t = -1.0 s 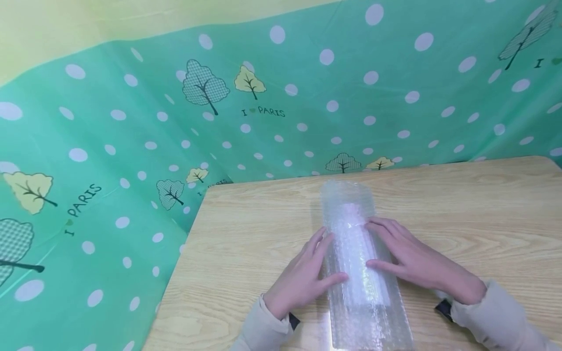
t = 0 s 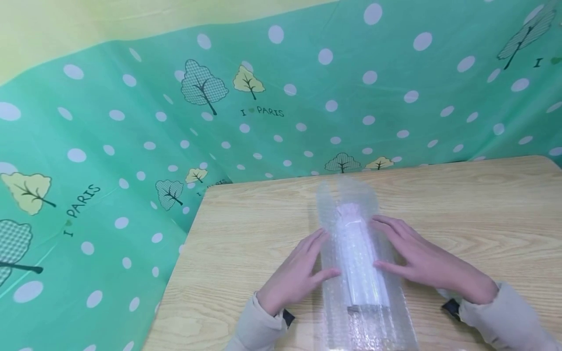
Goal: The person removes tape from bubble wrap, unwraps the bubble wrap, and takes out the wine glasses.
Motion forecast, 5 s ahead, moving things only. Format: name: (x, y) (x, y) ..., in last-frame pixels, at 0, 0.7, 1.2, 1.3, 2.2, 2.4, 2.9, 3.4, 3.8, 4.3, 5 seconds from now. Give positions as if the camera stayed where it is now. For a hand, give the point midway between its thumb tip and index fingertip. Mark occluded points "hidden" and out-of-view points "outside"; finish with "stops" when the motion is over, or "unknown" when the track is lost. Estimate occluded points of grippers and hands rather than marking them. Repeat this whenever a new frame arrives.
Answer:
right hand: (372, 243) (370, 247) (366, 253) (366, 254) (374, 251) (376, 250) unknown

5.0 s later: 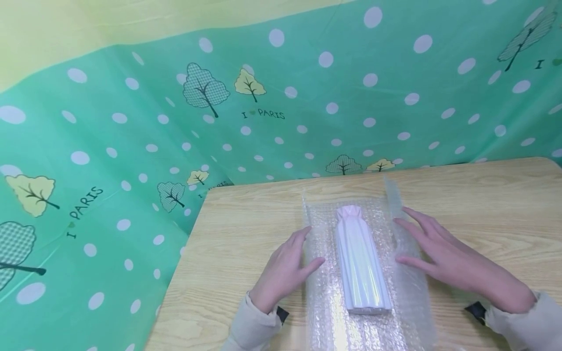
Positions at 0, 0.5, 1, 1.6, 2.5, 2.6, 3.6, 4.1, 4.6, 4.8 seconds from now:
left hand: (314, 243) (310, 242) (307, 243) (303, 242) (294, 240) (292, 240) (283, 238) (281, 237) (284, 238) (288, 238)
right hand: (395, 240) (404, 235) (410, 237) (416, 239) (429, 237) (429, 236) (440, 236) (440, 234) (437, 231) (436, 228)

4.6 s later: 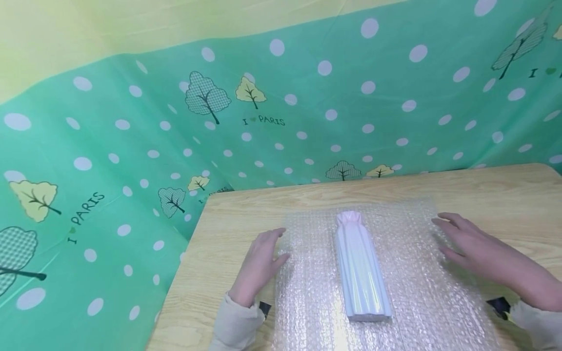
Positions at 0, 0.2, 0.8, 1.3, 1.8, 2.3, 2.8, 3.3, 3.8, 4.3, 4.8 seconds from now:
left hand: (284, 243) (288, 243) (298, 239) (307, 237) (319, 238) (331, 243) (344, 250) stops
right hand: (436, 236) (435, 233) (417, 227) (398, 224) (383, 229) (373, 233) (368, 237) (364, 239) stops

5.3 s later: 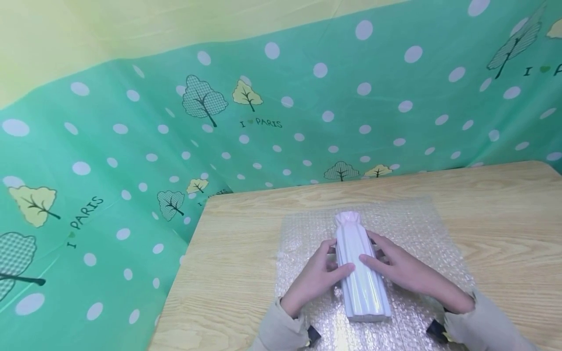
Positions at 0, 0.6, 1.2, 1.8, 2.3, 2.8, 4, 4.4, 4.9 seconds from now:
white ribbed vase: (358, 266) (358, 263) (357, 259) (357, 255) (356, 251) (355, 245) (354, 240) stops
left hand: (346, 253) (346, 252) (343, 247) stops

